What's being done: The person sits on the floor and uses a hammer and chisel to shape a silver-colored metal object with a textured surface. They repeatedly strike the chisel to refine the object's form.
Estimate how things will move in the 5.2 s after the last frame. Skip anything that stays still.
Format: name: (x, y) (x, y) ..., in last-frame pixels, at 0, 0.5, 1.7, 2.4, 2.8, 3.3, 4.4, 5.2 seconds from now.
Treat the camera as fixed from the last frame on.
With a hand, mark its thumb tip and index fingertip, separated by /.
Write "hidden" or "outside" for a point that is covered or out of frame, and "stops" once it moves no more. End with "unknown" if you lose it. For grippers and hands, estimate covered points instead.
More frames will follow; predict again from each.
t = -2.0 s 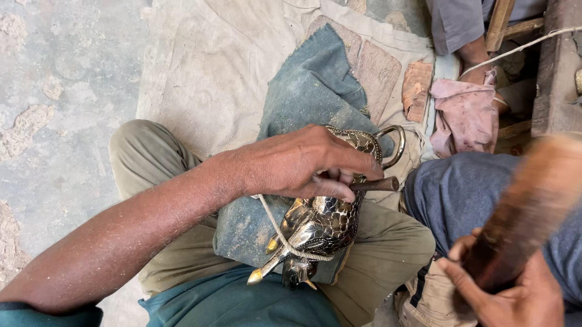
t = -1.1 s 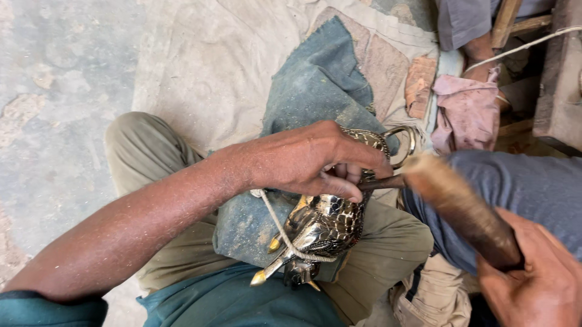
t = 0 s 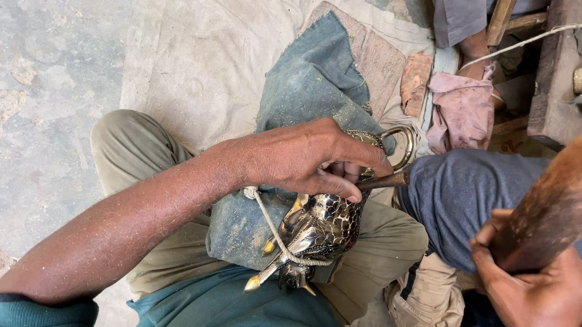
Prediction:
wooden mallet stick: (541, 216) (536, 265) (465, 217) (462, 223) (466, 223) (473, 218) (340, 218) (357, 227)
metal chisel: (376, 183) (373, 182) (357, 181) (354, 185) (355, 183) (353, 177) (309, 173) (363, 215)
left hand: (360, 203)/(391, 175) (360, 203)/(392, 169) (345, 203)/(363, 165) (348, 204)/(367, 167) (349, 203)/(366, 165) (346, 198)/(363, 159) (310, 209)/(308, 186) (350, 228)/(366, 212)
right hand: (482, 243)/(503, 215) (492, 245)/(523, 236) (476, 264)/(505, 222) (490, 261)/(509, 212) (489, 267)/(507, 214) (504, 259)/(528, 217) (322, 231)/(327, 228) (332, 249)/(345, 232)

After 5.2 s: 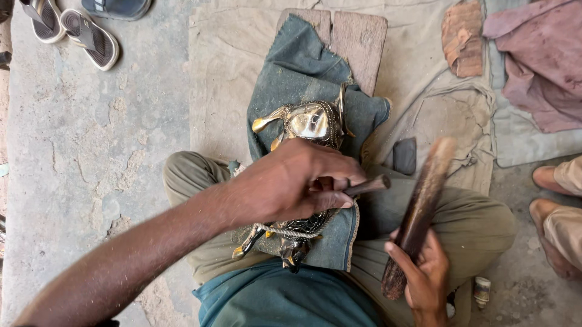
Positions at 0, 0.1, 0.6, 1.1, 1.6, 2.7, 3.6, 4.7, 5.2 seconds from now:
wooden mallet stick: (418, 218) (435, 222) (467, 253) (467, 259) (433, 256) (491, 261) (443, 256) (495, 257) (433, 238)
metal chisel: (362, 188) (367, 189) (371, 206) (371, 210) (374, 210) (375, 210) (374, 209) (374, 184) (373, 201)
left hand: (348, 203)/(364, 184) (349, 208)/(373, 182) (351, 224)/(393, 199) (353, 228)/(393, 202) (351, 228)/(393, 202) (354, 227)/(397, 204) (359, 225)/(399, 202) (355, 207)/(384, 172) (351, 219)/(389, 196)
right hand: (391, 246)/(405, 226) (395, 258)/(421, 230) (404, 288)/(419, 280) (416, 287)/(432, 278) (411, 290)/(426, 278) (418, 283)/(438, 280) (413, 291)/(427, 283) (420, 269)/(440, 253) (413, 268)/(425, 257)

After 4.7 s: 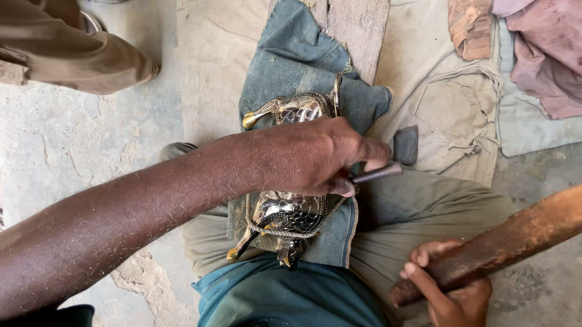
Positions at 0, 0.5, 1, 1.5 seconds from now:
wooden mallet stick: (496, 247) (433, 226) (439, 233) (466, 240)
metal chisel: (373, 175) (371, 193) (372, 199) (373, 198)
left hand: (353, 200)/(383, 163) (349, 212)/(389, 188) (349, 215)/(395, 189) (346, 216)/(391, 192)
right hand: (418, 258)/(439, 243) (411, 255)/(423, 244) (412, 262)/(428, 242) (403, 257)/(416, 240)

